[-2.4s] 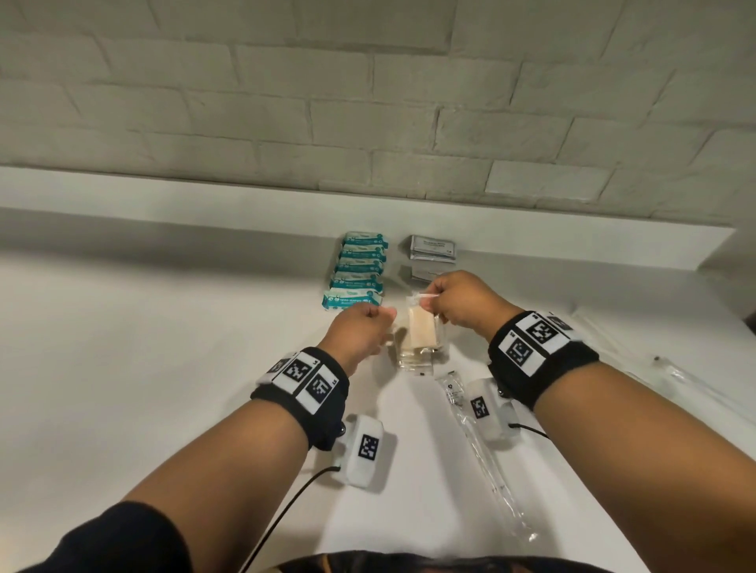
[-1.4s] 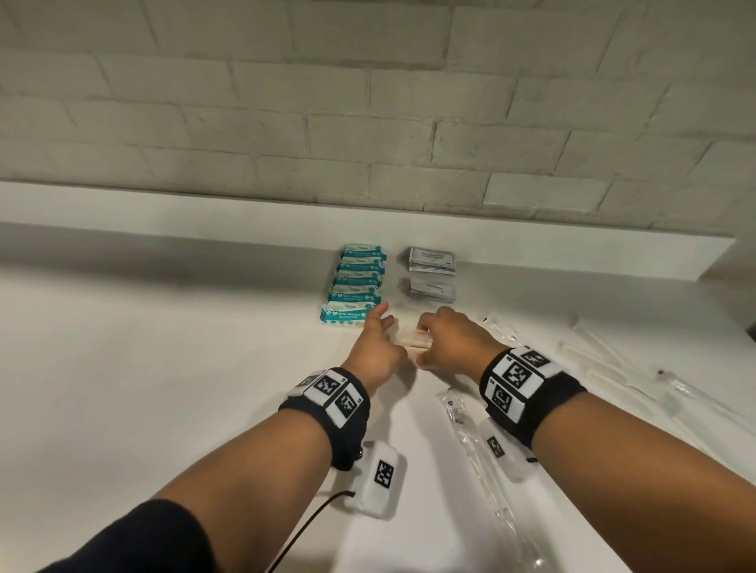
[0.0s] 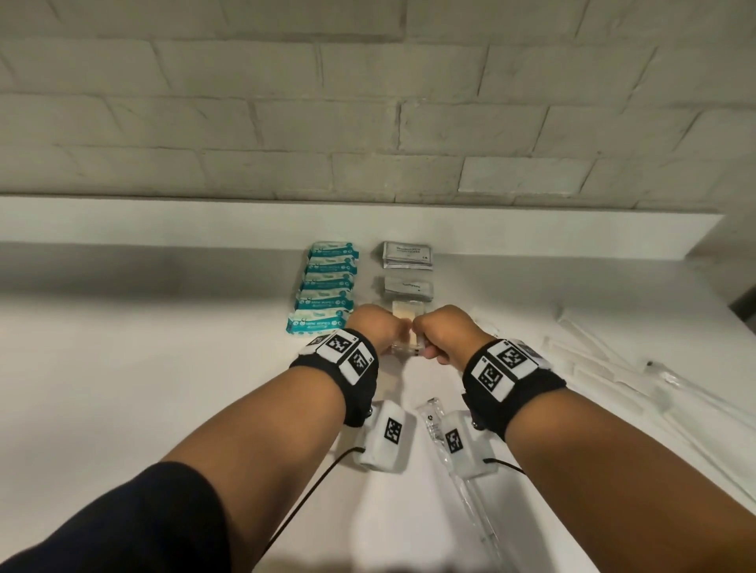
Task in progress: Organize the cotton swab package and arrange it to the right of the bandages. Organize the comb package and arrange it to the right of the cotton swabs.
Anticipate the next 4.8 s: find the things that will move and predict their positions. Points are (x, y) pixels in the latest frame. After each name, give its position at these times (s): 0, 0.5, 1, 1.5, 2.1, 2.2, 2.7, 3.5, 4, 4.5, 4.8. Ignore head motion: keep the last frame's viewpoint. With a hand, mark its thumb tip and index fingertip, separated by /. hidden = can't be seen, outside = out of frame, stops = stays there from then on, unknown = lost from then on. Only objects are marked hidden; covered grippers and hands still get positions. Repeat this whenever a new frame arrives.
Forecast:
wrapped toothbrush: (463, 484) (463, 484) (483, 517) (525, 369) (556, 415) (558, 404) (536, 328) (633, 310) (551, 289) (513, 311) (524, 331)
wrapped toothbrush: hidden hidden hidden hidden hidden hidden hidden hidden (565, 302) (523, 338) (541, 341)
wrapped toothbrush: (703, 396) (703, 396) (703, 396) (703, 396) (703, 396) (703, 396) (703, 396) (721, 396) (732, 386) stops
wrapped toothbrush: hidden hidden (552, 454) (684, 529) (746, 545) (746, 546) outside outside stops
wrapped white comb: hidden hidden (566, 468) (599, 486) (673, 505) (683, 511) (755, 495) outside stops
left hand: (409, 322)/(401, 327) (403, 314)/(388, 336) (443, 468)/(455, 444) (497, 406)/(478, 412) (530, 435)/(509, 409) (529, 430)/(512, 415) (541, 385)/(511, 383) (634, 354)/(609, 356) (582, 330)/(540, 318) (502, 339)/(515, 311) (510, 336)/(534, 298)
right hand: (418, 333)/(418, 345) (439, 317)/(453, 333) (558, 441)/(517, 412) (627, 517)/(616, 478) (658, 473)/(624, 445) (656, 470)/(625, 444) (649, 449)/(632, 434) (676, 380)/(651, 366) (611, 323)/(609, 298) (577, 321)/(531, 302) (576, 321)/(538, 310)

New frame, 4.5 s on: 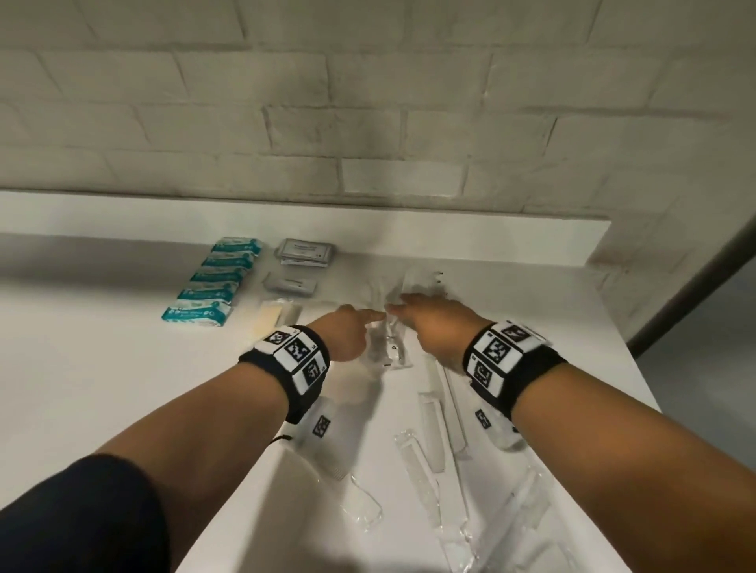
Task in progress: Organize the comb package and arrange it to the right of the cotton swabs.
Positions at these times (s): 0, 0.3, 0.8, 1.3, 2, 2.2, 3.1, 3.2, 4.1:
wrapped toothbrush: (380, 310) (389, 330) (390, 308) (392, 288) (357, 289) (372, 290) (362, 278) stops
wrapped toothbrush: (395, 337) (414, 341) (439, 346) (436, 257) (404, 316) (402, 312) (377, 279) stops
wrapped toothbrush: (439, 286) (439, 286) (439, 286) (439, 286) (439, 286) (439, 286) (491, 312) (487, 312) (407, 302)
left hand: (353, 335)/(380, 310) (362, 333)/(397, 298) (389, 331)/(418, 301) (358, 312)/(355, 311) (397, 329)/(380, 294) (383, 335)/(378, 290) (388, 317)/(384, 286) (388, 316)/(383, 285) (383, 313)/(384, 286)
right hand: (425, 321)/(389, 301) (429, 321)/(400, 310) (436, 328)/(429, 334) (474, 266)/(461, 256) (411, 343)/(405, 311) (414, 352)/(402, 305) (483, 319)/(500, 325) (469, 328)/(487, 321) (414, 300)/(410, 295)

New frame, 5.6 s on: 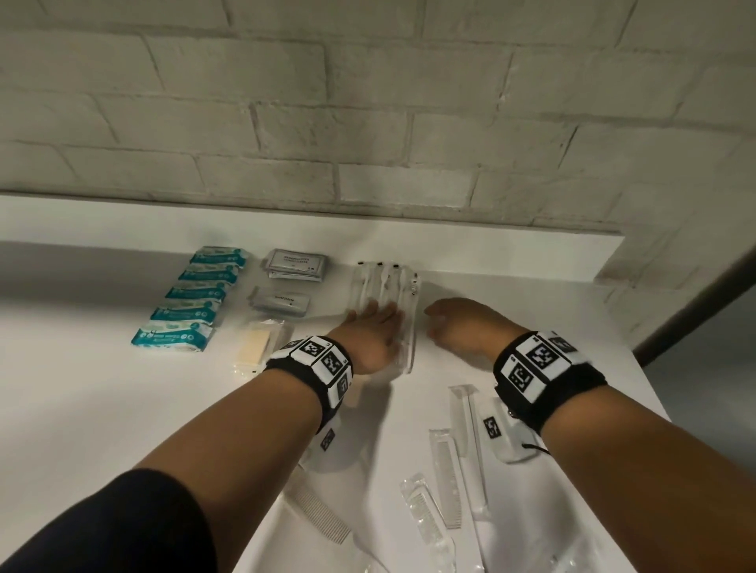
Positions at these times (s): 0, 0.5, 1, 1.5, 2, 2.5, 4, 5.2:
wrapped toothbrush: (568, 564) (568, 564) (568, 564) (568, 564) (568, 564) (484, 402) (427, 305) (427, 305)
wrapped white comb: (470, 447) (470, 447) (470, 447) (470, 447) (470, 447) (470, 447) (470, 447) (412, 448)
wrapped white comb: (429, 522) (429, 522) (429, 522) (429, 522) (429, 522) (429, 522) (429, 522) (515, 479)
left hand: (400, 341)/(402, 310) (401, 342)/(402, 308) (403, 344)/(407, 304) (411, 348)/(410, 310) (413, 373)/(409, 331) (414, 381)/(409, 333) (422, 377)/(424, 318) (366, 459)/(377, 450)
right hand: (430, 331)/(429, 311) (409, 317)/(407, 281) (406, 342)/(413, 305) (446, 338)/(446, 306) (571, 572)/(544, 523) (549, 414)/(547, 418) (449, 324)/(455, 297) (547, 524)/(557, 527)

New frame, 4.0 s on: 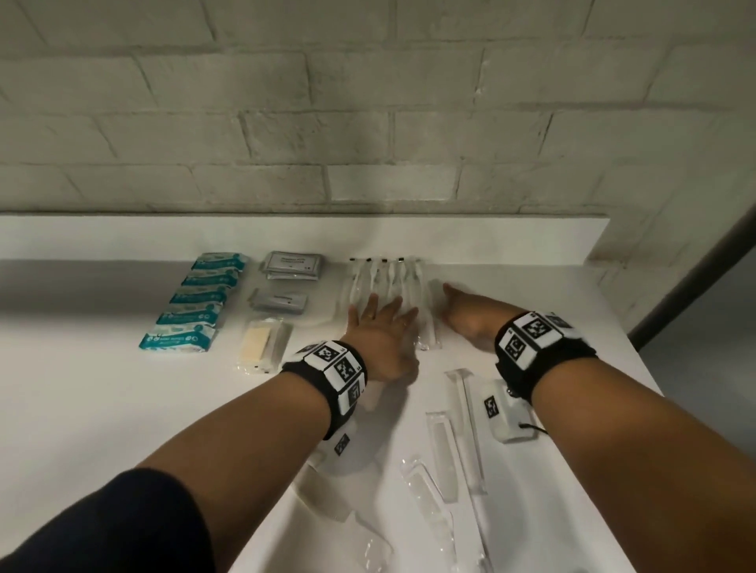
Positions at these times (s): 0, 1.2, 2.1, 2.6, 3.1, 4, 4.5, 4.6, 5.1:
wrapped white comb: (467, 428) (408, 427) (336, 474) (340, 473) (480, 390) (495, 361) hidden hidden hidden
wrapped white comb: (451, 475) (451, 475) (438, 514) (406, 486) (540, 489) stops
wrapped white comb: (431, 508) (517, 475) (410, 522) (386, 532) (530, 458) (593, 403) (517, 320) (508, 312) (502, 305)
wrapped white comb: (340, 514) (340, 514) (318, 484) (323, 484) (467, 451) (519, 490) stops
wrapped white comb: outside outside outside (414, 520) (534, 515) stops
left hand: (417, 363)/(416, 307) (364, 440)/(374, 432) (316, 534)/(294, 480) (317, 534)/(299, 494) (494, 465)/(473, 429) (488, 391)/(501, 373) (480, 357)/(472, 331) (480, 353)/(465, 321) (476, 338)/(460, 308)
right hand: (442, 312)/(447, 287) (538, 492)/(548, 494) outside/(443, 498) (428, 564)/(433, 525) (522, 400)/(520, 391) (583, 439)/(552, 380) (529, 355)/(500, 327) (514, 352)/(493, 324) (501, 343)/(491, 321)

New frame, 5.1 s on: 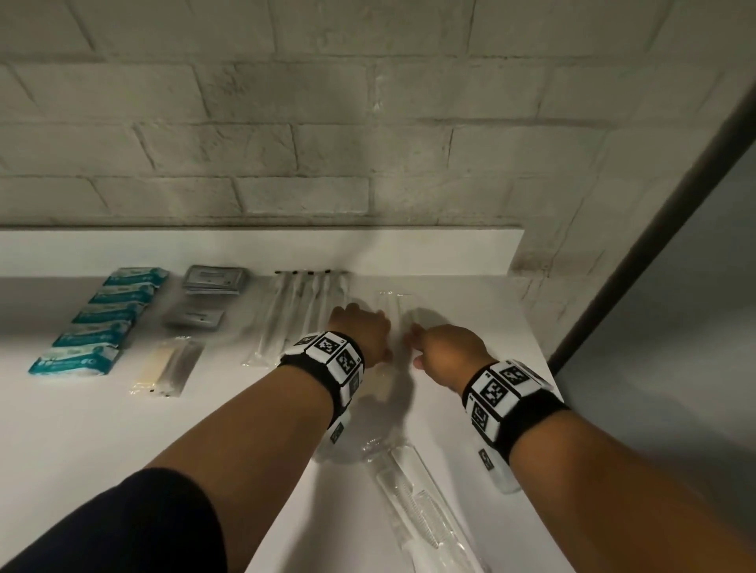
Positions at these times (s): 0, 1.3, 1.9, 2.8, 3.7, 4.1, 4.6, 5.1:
wrapped white comb: (431, 502) (439, 485) (460, 332) (428, 322) (441, 313) stops
wrapped white comb: (393, 321) (409, 308) stops
wrapped white comb: (410, 504) (410, 504) (410, 504) (410, 504) (463, 471) (475, 409) (475, 356) (467, 341)
left hand: (392, 352)/(380, 321) (392, 353)/(382, 323) (392, 353)/(383, 324) (417, 351)/(407, 333) (413, 348)/(405, 329) (428, 343)/(420, 320) (449, 359)/(433, 334) (449, 357)/(437, 326)
right hand: (415, 356)/(409, 333) (408, 448)/(408, 406) (455, 315)/(448, 311) (444, 343)/(435, 326) (441, 416)/(427, 404) (471, 404)/(465, 357) (478, 353)/(468, 307) (470, 320)/(459, 292)

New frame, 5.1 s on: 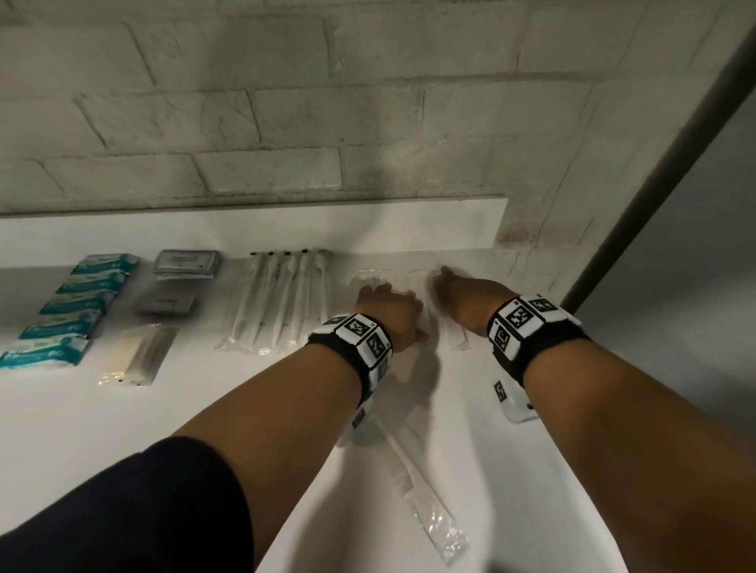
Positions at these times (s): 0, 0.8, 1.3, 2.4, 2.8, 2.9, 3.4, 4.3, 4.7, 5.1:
wrapped white comb: (450, 317) (454, 300) (454, 300) (454, 300) (454, 300) (454, 300) (453, 297) (447, 284) stops
wrapped white comb: (416, 487) (464, 430) (493, 318) (490, 315) (489, 313) (489, 313) (480, 287) stops
left hand: (429, 334)/(417, 303) (432, 334)/(418, 303) (431, 334)/(418, 300) (466, 337)/(456, 304) (465, 335)/(455, 294) (456, 325)/(445, 281) (431, 329)/(432, 299) (363, 340)/(361, 298) (376, 348)/(366, 307) (387, 352)/(399, 312)
right hand: (451, 295)/(441, 267) (454, 435)/(450, 406) (490, 316)/(483, 294) (493, 333)/(479, 290) (493, 333)/(480, 287) (490, 326)/(480, 280) (468, 343)/(452, 308) (408, 352)/(395, 316) (405, 357)/(389, 329) (430, 346)/(415, 319)

